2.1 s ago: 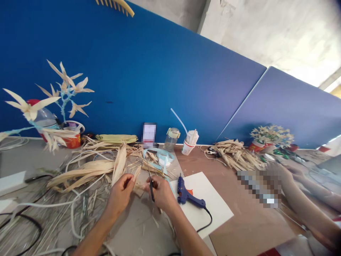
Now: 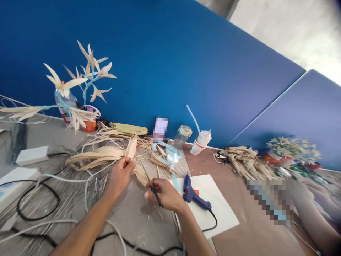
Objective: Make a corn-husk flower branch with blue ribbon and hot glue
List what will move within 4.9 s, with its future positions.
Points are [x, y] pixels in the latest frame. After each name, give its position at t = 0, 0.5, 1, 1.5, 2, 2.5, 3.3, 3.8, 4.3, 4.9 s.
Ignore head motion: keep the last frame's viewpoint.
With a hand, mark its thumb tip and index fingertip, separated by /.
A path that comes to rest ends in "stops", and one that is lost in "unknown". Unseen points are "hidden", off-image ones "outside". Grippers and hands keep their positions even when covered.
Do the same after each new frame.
black-handled scissors: [153, 190] [152, 190] [153, 188] [152, 188] [152, 187] [152, 187] [159, 180] [162, 178] [159, 178] [157, 182]
small corn-husk petal: [133, 159] [134, 158] [134, 158] [133, 158] [134, 158] [134, 157] [137, 159] [142, 157] [144, 161] [146, 159]
left hand: [137, 160]/[134, 164] [136, 160]/[134, 163] [136, 160]/[134, 163] [135, 160]/[133, 163] [135, 161]/[133, 163] [134, 160]/[132, 163] [135, 159]/[135, 164] [139, 161]/[138, 162] [144, 165]/[140, 164] [146, 166]/[141, 165]
right hand: [143, 197]/[146, 192] [140, 197]/[145, 194] [141, 195]/[145, 194] [143, 194]/[144, 194] [144, 194]/[145, 193] [142, 191]/[145, 192] [154, 181]/[157, 174] [160, 182]/[162, 166] [157, 184]/[157, 167] [159, 175]/[153, 172]

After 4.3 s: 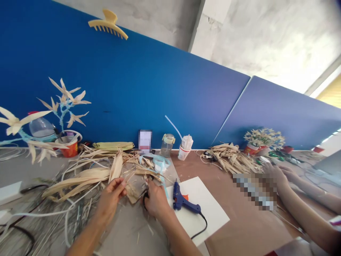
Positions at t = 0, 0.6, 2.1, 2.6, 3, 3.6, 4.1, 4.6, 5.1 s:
small corn-husk petal: [129, 177] [130, 175] [170, 169] [165, 173] [165, 171] [165, 171] [165, 171] [165, 172] [161, 174]
left hand: [128, 182]/[126, 181] [130, 182]/[126, 182] [121, 179]/[120, 177] [139, 200]/[141, 202] [135, 255]/[139, 252] [125, 235]/[127, 233] [134, 239]/[138, 238] [138, 235]/[143, 241] [139, 191]/[136, 192]
right hand: [146, 199]/[146, 181] [146, 189]/[140, 187] [166, 171]/[164, 178] [160, 175]/[159, 180] [160, 175]/[160, 179] [160, 175]/[160, 180] [160, 175]/[159, 180] [160, 175]/[158, 180] [157, 176]/[155, 181]

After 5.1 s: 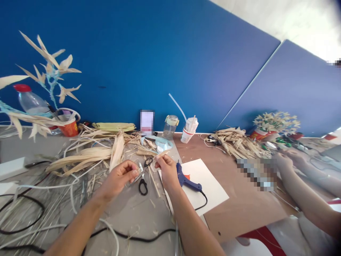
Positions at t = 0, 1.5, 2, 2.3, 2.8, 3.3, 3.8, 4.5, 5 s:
small corn-husk petal: [163, 154] [151, 160] [149, 160] [147, 161] [143, 160] [141, 161] [141, 162] [141, 164] [155, 154]
right hand: [158, 156]/[156, 161] [149, 164]/[150, 171] [147, 166]/[148, 172] [145, 168]/[145, 172] [145, 170]/[145, 173] [145, 171]/[143, 173] [144, 170]/[144, 174] [143, 174]/[144, 177] [159, 157]/[160, 160]

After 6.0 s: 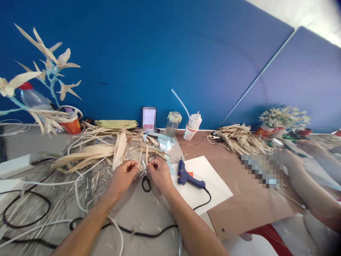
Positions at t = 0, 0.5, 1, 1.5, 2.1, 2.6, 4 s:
small corn-husk petal: [147, 156] [144, 160] [148, 162] [151, 159] [151, 160] [150, 160] [136, 154]
left hand: [141, 165]/[140, 168] [141, 167]/[140, 172] [145, 169]/[144, 174] [141, 165]/[143, 159] [147, 169]/[148, 167] [147, 170]/[148, 169] [137, 160]/[135, 163]
right hand: [148, 164]/[148, 169] [145, 166]/[147, 168] [148, 164]/[149, 168] [153, 159]/[153, 164] [153, 159]/[151, 164] [152, 160]/[150, 165] [155, 159]/[153, 159]

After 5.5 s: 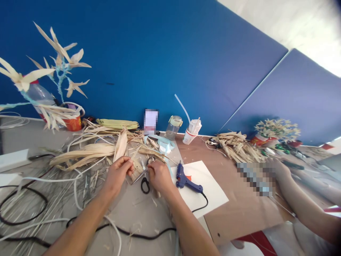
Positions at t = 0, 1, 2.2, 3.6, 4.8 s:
small corn-husk petal: [135, 154] [135, 153] [136, 152] [135, 153] [139, 159]
thin wooden stick: [158, 193] [161, 158] [167, 161] [158, 188] [154, 194]
right hand: [152, 167]/[147, 167] [161, 162]/[161, 157] [160, 158]/[162, 161] [164, 155]/[160, 153] [139, 178]/[137, 166]

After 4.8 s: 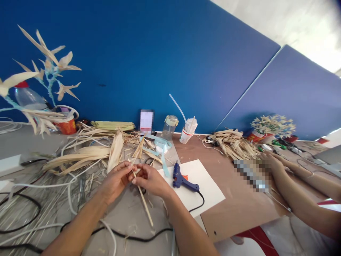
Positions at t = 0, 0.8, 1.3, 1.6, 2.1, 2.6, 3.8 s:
small corn-husk petal: [134, 161] [138, 168] [139, 168] [141, 169] [142, 172] [138, 163] [140, 171]
thin wooden stick: [143, 198] [144, 169] [144, 171] [146, 172] [149, 169] [151, 164] [146, 177]
left hand: [134, 166]/[133, 169] [138, 169]/[137, 174] [140, 172]/[140, 176] [140, 174]/[141, 180] [139, 173]/[137, 180] [135, 167]/[134, 173] [140, 175]/[139, 181]
right hand: [134, 180]/[132, 168] [143, 164]/[146, 178] [144, 165]/[144, 178] [144, 167]/[147, 179] [147, 165]/[150, 178] [156, 154]/[149, 167] [142, 169]/[148, 183]

